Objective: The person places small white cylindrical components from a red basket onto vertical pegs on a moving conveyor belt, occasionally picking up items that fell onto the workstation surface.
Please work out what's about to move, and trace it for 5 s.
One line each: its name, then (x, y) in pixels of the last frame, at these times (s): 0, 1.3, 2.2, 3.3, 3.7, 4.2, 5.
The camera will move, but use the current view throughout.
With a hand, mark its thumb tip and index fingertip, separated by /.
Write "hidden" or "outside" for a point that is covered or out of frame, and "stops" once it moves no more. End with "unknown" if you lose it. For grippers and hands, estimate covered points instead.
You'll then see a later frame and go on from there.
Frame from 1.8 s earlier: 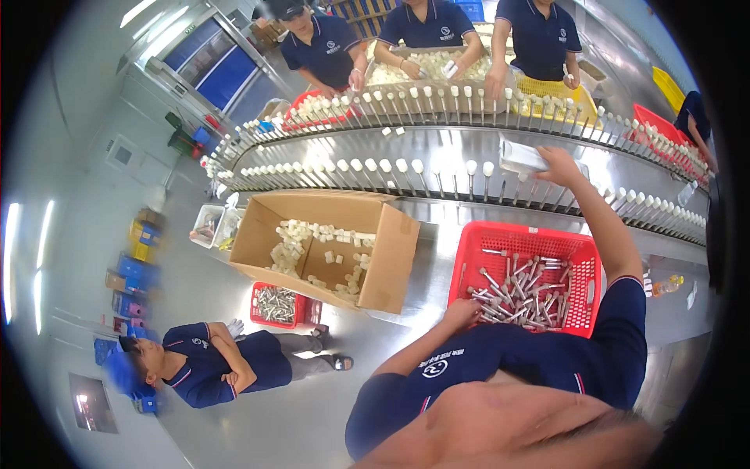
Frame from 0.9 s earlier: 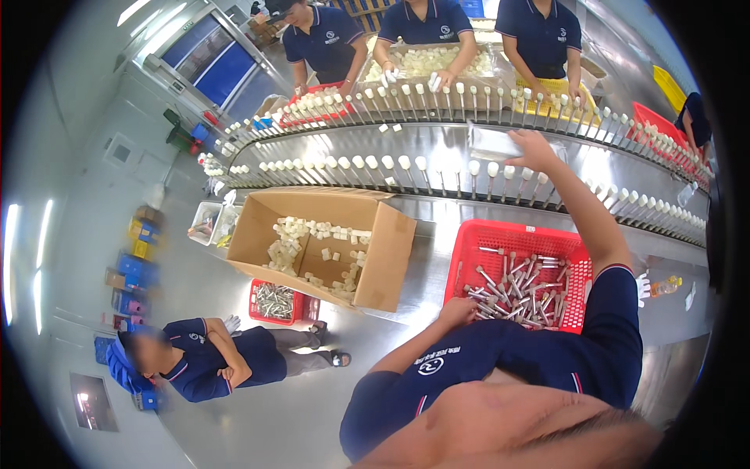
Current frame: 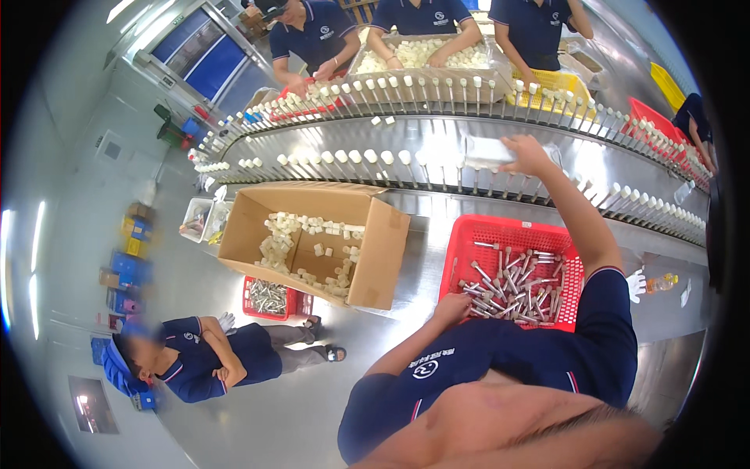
silver-white rectangular pressing block: (511, 155) (514, 146) (515, 158) (539, 158) (522, 158) (525, 142) (502, 149)
right hand: (504, 170)/(504, 140) (509, 163)/(509, 132) (505, 174)/(505, 144) (532, 175)/(533, 143) (513, 175)/(513, 144) (520, 163)/(520, 130) (492, 166)/(491, 136)

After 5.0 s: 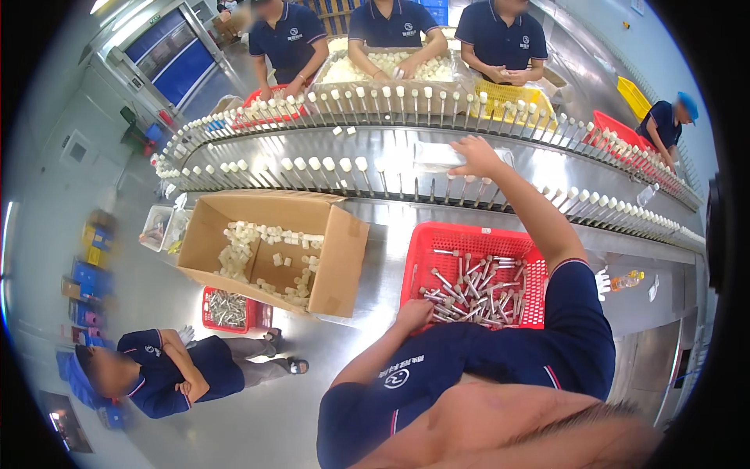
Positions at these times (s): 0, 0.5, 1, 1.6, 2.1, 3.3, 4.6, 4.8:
silver-white rectangular pressing block: (463, 158) (440, 159) (451, 146) (473, 166) (463, 166) (478, 161) (437, 159) (449, 166)
right hand: (453, 175)/(453, 146) (428, 176)/(428, 149) (438, 164)/(439, 134) (462, 179)/(461, 150) (451, 183)/(450, 153) (470, 176)/(462, 151) (427, 175)/(415, 152) (437, 181)/(426, 156)

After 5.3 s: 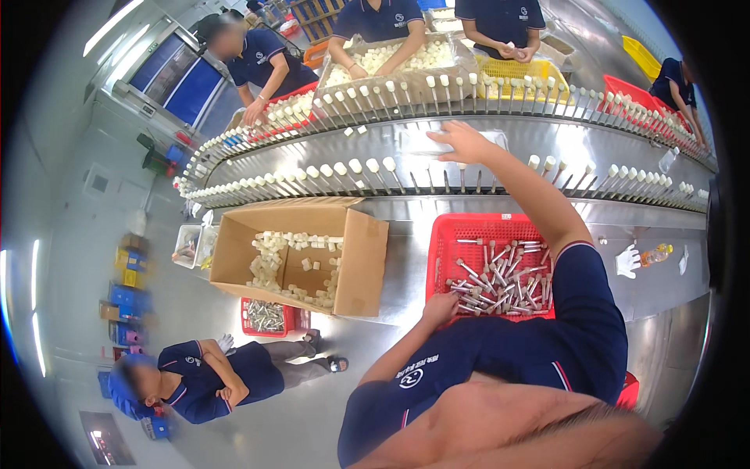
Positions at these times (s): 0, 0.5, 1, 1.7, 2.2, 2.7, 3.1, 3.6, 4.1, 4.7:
silver-white rectangular pressing block: (454, 143) (428, 151) (455, 137) (454, 151) (443, 135) (458, 153) (437, 141) (445, 156) (436, 138) (446, 153)
left hand: (458, 302)/(453, 302) (457, 301)/(454, 301) (457, 301)/(454, 301) (456, 300)/(452, 301) (458, 303)/(453, 303) (462, 308)/(460, 305) (461, 301)/(461, 300) (460, 304)/(459, 300) (459, 306)/(462, 296) (441, 179)/(432, 154)
right hand: (444, 160)/(428, 135) (418, 166)/(404, 145) (449, 157)/(433, 134) (447, 166)/(430, 143) (436, 154)/(417, 129) (456, 169)/(441, 147) (430, 158)/(414, 134) (434, 171)/(419, 150) (426, 156)/(409, 132) (435, 172)/(426, 135)

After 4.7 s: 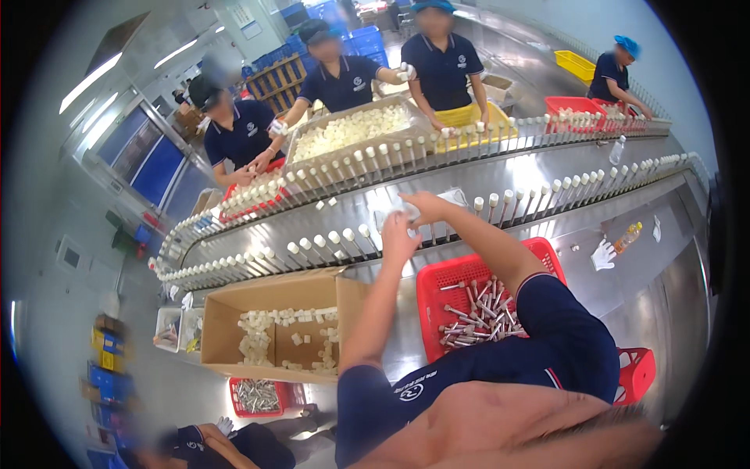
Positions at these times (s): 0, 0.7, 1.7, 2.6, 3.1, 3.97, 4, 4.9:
silver-white rectangular pressing block: (420, 210) (461, 200) (446, 198) (432, 188) (421, 201) (419, 183) (418, 182) (426, 188)
left hand: (419, 234)/(408, 213) (459, 219)/(457, 189) (438, 217)/(444, 184) (426, 209)/(435, 177) (414, 218)/(423, 191) (408, 206)/(419, 177) (407, 203)/(418, 173) (417, 210)/(429, 180)
right hand: (412, 229)/(399, 197) (509, 290)/(512, 270) (559, 314)/(571, 301) stops

